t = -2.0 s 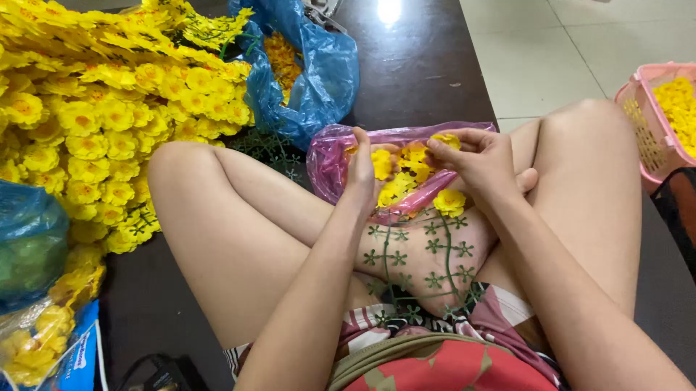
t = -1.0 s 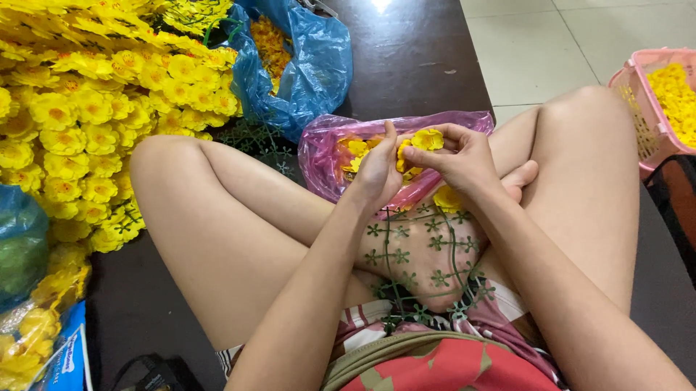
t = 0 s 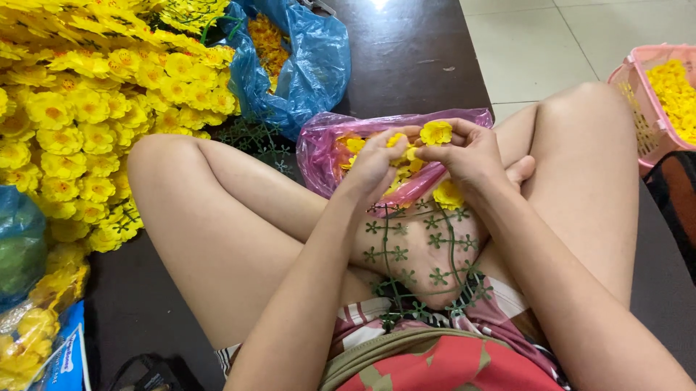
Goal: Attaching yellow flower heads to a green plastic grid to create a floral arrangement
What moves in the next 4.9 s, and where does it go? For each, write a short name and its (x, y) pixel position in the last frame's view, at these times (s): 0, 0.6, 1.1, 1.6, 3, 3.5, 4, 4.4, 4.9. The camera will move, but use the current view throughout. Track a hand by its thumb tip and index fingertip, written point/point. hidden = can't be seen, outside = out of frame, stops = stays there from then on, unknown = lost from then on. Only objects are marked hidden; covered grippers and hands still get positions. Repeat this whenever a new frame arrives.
yellow flower head: (436, 133) (436, 128) (409, 143) (405, 143) (430, 141) (438, 175) (426, 190) (428, 193) (421, 194)
left hand: (408, 138)/(415, 124) (403, 127)/(401, 125) (399, 125)/(396, 125) (406, 132)/(406, 127) (409, 157)/(406, 171) (419, 200)/(416, 189) (422, 180)/(424, 176) (424, 180)/(430, 181) (418, 180)/(421, 178)
right hand: (410, 154)/(426, 125) (410, 138)/(427, 120) (401, 153)/(409, 134) (404, 154)/(406, 143) (415, 147)/(424, 131) (432, 191)/(432, 158) (428, 196)/(438, 190) (429, 194)/(440, 190) (422, 194)/(435, 192)

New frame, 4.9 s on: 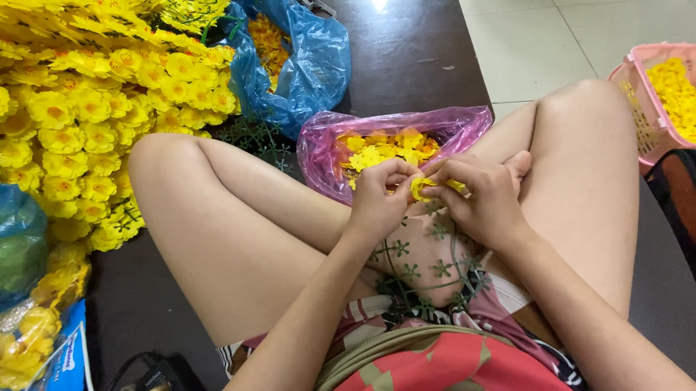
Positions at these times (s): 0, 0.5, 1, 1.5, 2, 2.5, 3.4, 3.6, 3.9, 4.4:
yellow flower head: hidden hidden hidden hidden hidden (386, 149) (401, 152) (402, 153) (401, 153) (405, 140)
pink plastic bag of petals: (389, 152) (389, 152) (373, 156) (375, 155) (392, 157) stops
left hand: (418, 176)/(421, 174) (420, 177)/(423, 176) (411, 188)/(416, 183) (398, 193)/(409, 186) (364, 156)/(367, 151) (376, 147)/(370, 141) (398, 143)/(385, 145) (399, 146)/(377, 142) (399, 147)/(380, 144) (396, 131)/(393, 140)
right hand: (422, 190)/(435, 187) (425, 189)/(434, 185) (430, 132)/(425, 127) (434, 141)/(435, 140) (426, 144)/(423, 130) (420, 152)/(417, 137) (409, 160)/(410, 134) (407, 161)/(408, 137) (406, 164)/(408, 139) (408, 153)/(409, 142)

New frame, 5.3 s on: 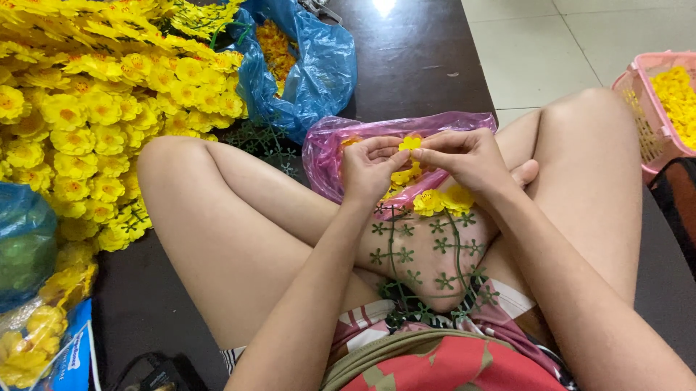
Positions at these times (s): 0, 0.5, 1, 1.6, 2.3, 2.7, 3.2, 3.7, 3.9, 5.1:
left hand: (414, 150)/(399, 138) (410, 144)/(404, 130) (412, 150)/(415, 140) (412, 146)/(405, 132) (411, 144)/(409, 143) (413, 143)/(409, 144) (414, 152)/(410, 151) (404, 158)/(404, 158) (391, 155)/(390, 155) (400, 157)/(401, 157)
right hand: (416, 155)/(419, 148) (418, 155)/(420, 147) (418, 149)/(423, 145) (419, 152)/(419, 151) (420, 145)/(413, 147) (419, 147)/(412, 145) (419, 155)/(411, 154) (425, 150)/(423, 148) (430, 147)/(426, 146) (421, 152)/(417, 151)

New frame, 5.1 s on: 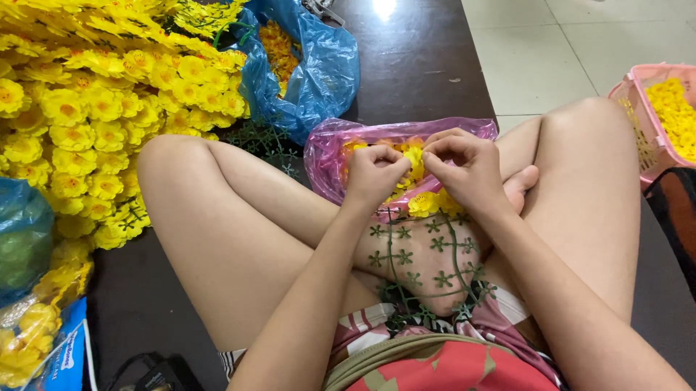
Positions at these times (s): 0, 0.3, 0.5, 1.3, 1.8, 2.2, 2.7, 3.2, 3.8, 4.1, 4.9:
yellow flower head: (412, 160) (411, 156) (410, 153) (414, 157) (421, 156) (416, 160) (419, 162) (429, 157) (444, 144) (441, 148) (424, 156)
left hand: (406, 161)/(407, 162) (408, 156)/(411, 153) (424, 153)/(417, 153) (415, 154)/(417, 154) (422, 152)/(418, 149) (418, 152)/(415, 162) (414, 153)/(414, 157) (381, 158)/(381, 161) (374, 160)/(376, 154) (384, 154)/(384, 152) (415, 161)/(402, 154)
right hand: (427, 157)/(423, 156) (423, 157)/(421, 156) (424, 157)/(421, 158) (407, 155)/(416, 162) (415, 157)/(416, 163) (418, 162)/(420, 175) (421, 162)/(419, 172) (429, 152)/(424, 153) (445, 144)/(444, 136) (439, 145)/(440, 140) (417, 160)/(423, 148)

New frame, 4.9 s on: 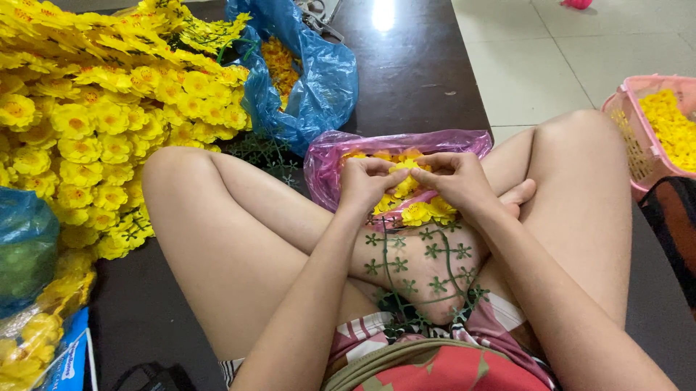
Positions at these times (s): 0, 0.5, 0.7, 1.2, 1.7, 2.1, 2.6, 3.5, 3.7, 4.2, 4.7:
yellow flower head: (419, 166) (416, 165) (417, 164) (410, 168) (411, 165) (417, 160) (445, 146) (437, 154) (426, 156) (436, 156) (438, 145)
yellow petal layer: hidden hidden hidden hidden hidden hidden hidden (390, 160) (403, 165) (386, 161) (407, 155)
left hand: (409, 171)/(397, 165) (397, 161)/(385, 160) (386, 158)/(382, 159) (406, 158)/(405, 154) (408, 160)/(412, 159) (408, 164)/(415, 161) (391, 190)/(395, 178) (386, 152)/(370, 149) (396, 155)/(377, 153) (381, 145)/(363, 151) (403, 156)/(378, 137)
right hand: (411, 170)/(417, 159) (411, 174)/(411, 162) (409, 170)/(411, 156) (410, 172)/(418, 161) (408, 171)/(416, 163) (410, 168)/(422, 138) (438, 145)/(440, 138) (428, 153)/(432, 147) (408, 172)/(421, 145) (414, 163)/(429, 142) (417, 156)/(433, 135)

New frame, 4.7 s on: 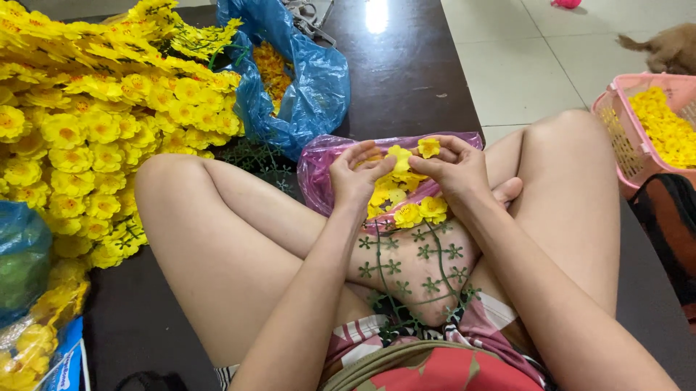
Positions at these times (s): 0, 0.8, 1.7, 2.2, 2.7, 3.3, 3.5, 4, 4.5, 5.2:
yellow flower head: (428, 148) (414, 150) (399, 156) (399, 154) (409, 160) (451, 144) (459, 142) (461, 144) (449, 145) (433, 149)
left hand: (394, 160)/(369, 141) (380, 149)/(378, 146) (394, 148)/(393, 144) (397, 151)/(397, 145) (402, 166)/(394, 144) (372, 170)/(371, 163) (379, 170)/(388, 162) (392, 163)/(391, 155) (375, 169)/(379, 158) (391, 160)/(386, 151)
right hand: (407, 159)/(423, 138) (409, 151)/(406, 138) (397, 168)/(399, 157) (401, 165)/(401, 157) (401, 162)/(405, 149) (436, 143)/(444, 131) (440, 139)/(450, 127) (453, 143)/(457, 127) (439, 147)/(448, 132) (422, 151)/(430, 139)

